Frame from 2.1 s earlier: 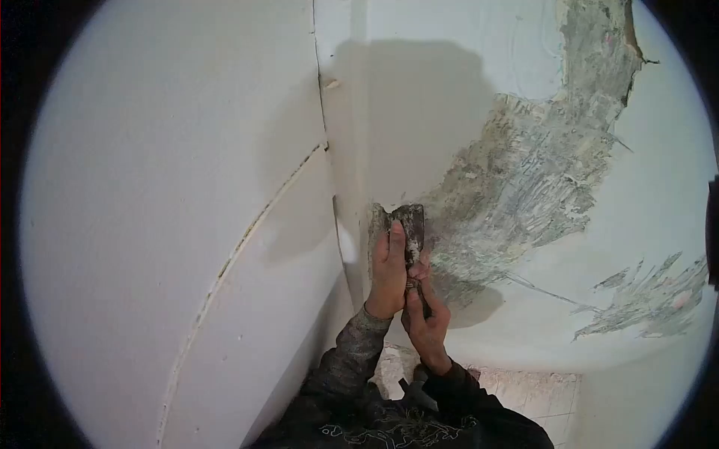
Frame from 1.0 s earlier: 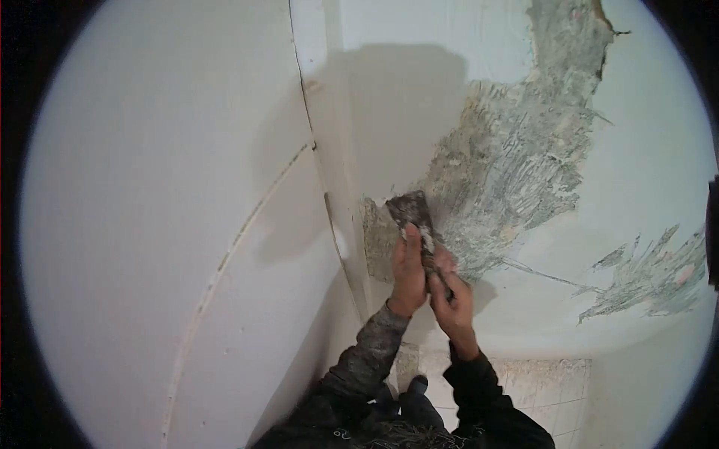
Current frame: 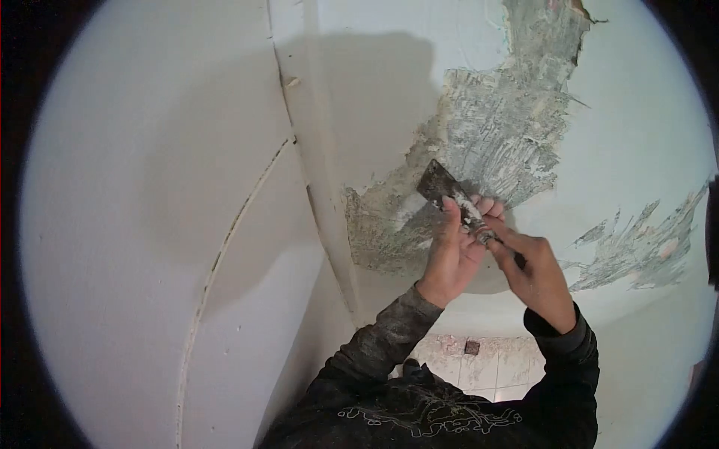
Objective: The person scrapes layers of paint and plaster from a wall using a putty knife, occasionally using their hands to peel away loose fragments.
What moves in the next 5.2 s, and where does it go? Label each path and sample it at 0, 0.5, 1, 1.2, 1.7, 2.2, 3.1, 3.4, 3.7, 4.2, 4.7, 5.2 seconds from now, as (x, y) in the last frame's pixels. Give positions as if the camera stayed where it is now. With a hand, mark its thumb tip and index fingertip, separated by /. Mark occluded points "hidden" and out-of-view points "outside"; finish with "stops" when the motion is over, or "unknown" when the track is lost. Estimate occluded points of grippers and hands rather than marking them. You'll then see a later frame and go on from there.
putty knife: (472, 217) (445, 202) (469, 205) (505, 192) (464, 205) (447, 205) (483, 247) (493, 251) (496, 248) (454, 240) (430, 215) (429, 209)
left hand: (445, 201)/(475, 200) (417, 193)/(448, 178) (434, 189)/(469, 193) (354, 250)/(370, 226) (323, 280)/(316, 266) (325, 285)/(316, 269) (340, 270)/(310, 227) (339, 270)/(306, 225) (337, 274)/(304, 233) (331, 281)/(299, 245) unknown
right hand: (493, 247)/(486, 222) (483, 225)/(466, 200) (536, 208)/(515, 225) (563, 198)/(545, 220) (497, 218)/(507, 249) (505, 221)/(489, 253) (541, 288)/(526, 298) (549, 294)/(526, 305) (479, 215)/(463, 240) (524, 290)/(507, 277) (482, 241)/(470, 258) (471, 240)/(461, 247)

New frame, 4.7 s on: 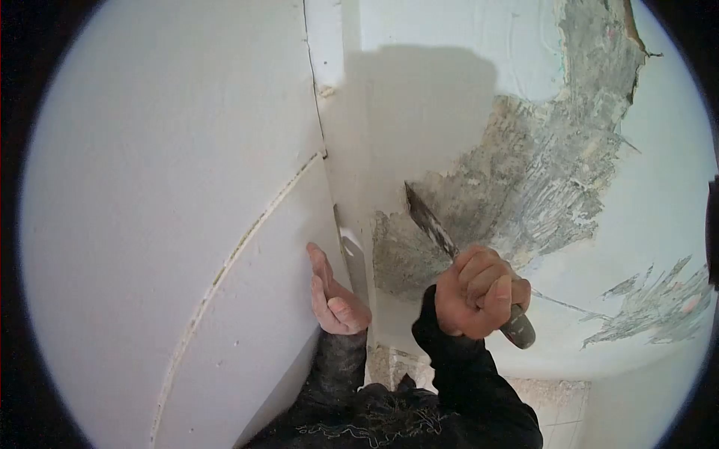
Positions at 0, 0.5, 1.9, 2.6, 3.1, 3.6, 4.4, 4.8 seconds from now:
putty knife: (457, 256) (457, 248) (475, 273) (439, 262) (414, 254) (436, 298) (407, 308) (434, 295)
right hand: (509, 292)/(493, 308) (498, 289)/(485, 294) (521, 318)/(505, 314) (500, 310)/(484, 317) (446, 273)/(443, 286) (447, 356)/(449, 354) (386, 337)/(380, 338) (454, 354)/(443, 351)

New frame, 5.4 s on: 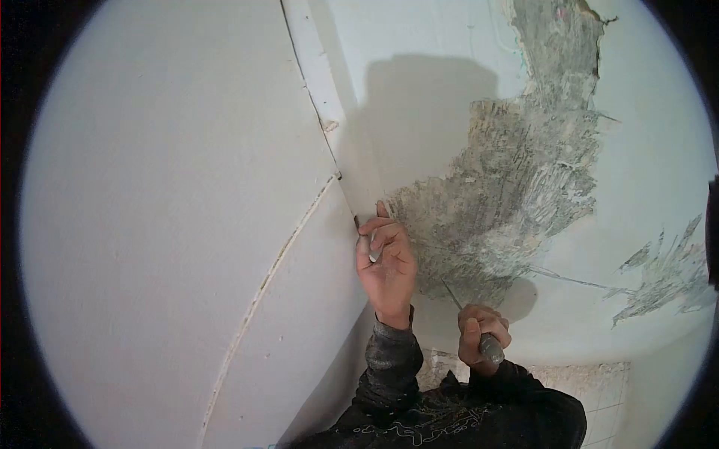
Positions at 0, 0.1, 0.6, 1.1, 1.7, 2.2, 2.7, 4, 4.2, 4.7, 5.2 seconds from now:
putty knife: (470, 319) (470, 319) (484, 329) (477, 330) (477, 329) (487, 324) (617, 259) (589, 222) (542, 216) (491, 190) (523, 240)
left hand: (363, 235)/(375, 202) (366, 238)/(374, 204) (361, 237)/(371, 199) (360, 249)/(366, 209) (371, 258)/(388, 232) (364, 274)/(378, 238) (366, 290)/(351, 242) (372, 247)/(334, 210) (374, 248)/(338, 209) unknown
right hand: (472, 320)/(476, 332) (475, 321)/(477, 335) (487, 327)/(490, 342) (474, 329)/(480, 342) (470, 330)/(482, 342) (484, 327)/(493, 337) (672, 320)/(651, 328) (666, 310)/(641, 312) (611, 255)/(603, 269) (540, 179)/(534, 211) (508, 245)/(523, 261)

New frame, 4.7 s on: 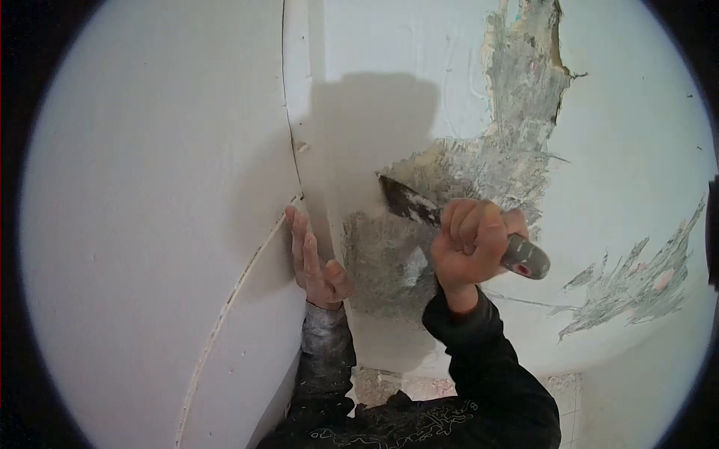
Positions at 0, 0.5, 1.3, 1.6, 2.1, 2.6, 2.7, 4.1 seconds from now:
putty knife: (449, 221) (475, 264) (418, 232) (407, 235) (447, 262) (403, 238) (439, 254) (511, 303)
right hand: (494, 213)/(486, 239) (461, 268)/(475, 281) (459, 248)/(449, 264) (427, 241)/(435, 260) (447, 283)/(463, 286) (432, 242)/(438, 260) (438, 270)/(446, 278) (556, 315)/(542, 330)

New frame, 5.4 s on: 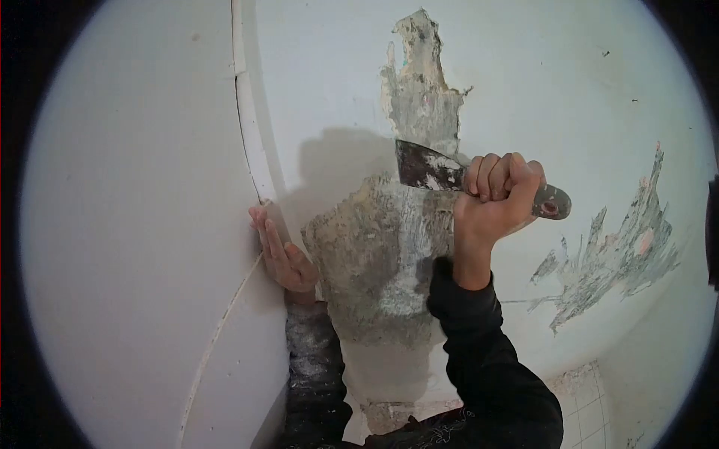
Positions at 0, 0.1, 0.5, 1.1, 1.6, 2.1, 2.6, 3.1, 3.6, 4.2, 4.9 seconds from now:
putty knife: (472, 178) (489, 188) (523, 198) (528, 194) (432, 187) (435, 184) (478, 226) (377, 202) (391, 200) (358, 203) (334, 229)
right hand: (528, 162)/(515, 188) (549, 176)/(538, 210) (581, 196)/(563, 221) (594, 194)/(571, 217) (482, 160)/(470, 196) (483, 175)/(475, 194) (552, 238)/(531, 264) (444, 182)/(436, 216) (466, 204)/(453, 227) (452, 211)/(433, 233) (443, 242)/(429, 256)

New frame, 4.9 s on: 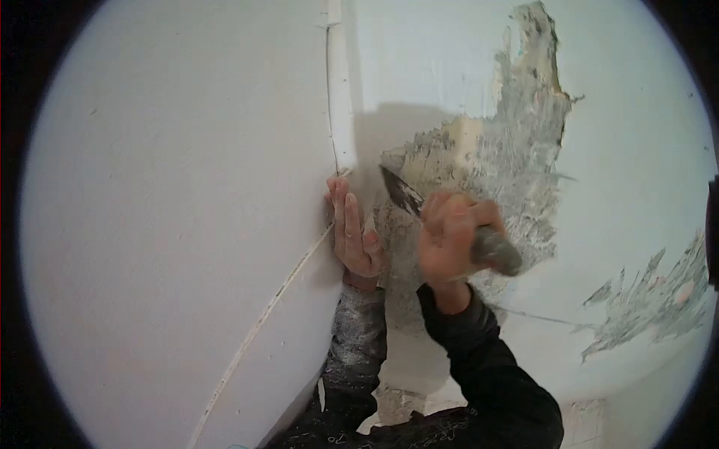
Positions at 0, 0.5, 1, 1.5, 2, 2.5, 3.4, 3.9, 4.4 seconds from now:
putty knife: (433, 216) (441, 210) (490, 247) (443, 236) (440, 243) (477, 222) (507, 327) (531, 346) (537, 363)
left hand: (368, 233)/(348, 191) (369, 239)/(349, 195) (367, 235)/(345, 191) (370, 240)/(347, 197) (375, 239)/(346, 198) (373, 238)/(349, 194) (395, 189)/(380, 154) (389, 186)/(386, 164) (392, 188)/(387, 171)
right hand: (543, 255)/(525, 264) (466, 200)/(466, 198) (540, 280)/(521, 291) (486, 244)/(466, 248) (466, 270)/(462, 270) (527, 226)/(501, 236) (533, 323)/(526, 338) (538, 333)/(541, 346) (538, 350)/(544, 358)

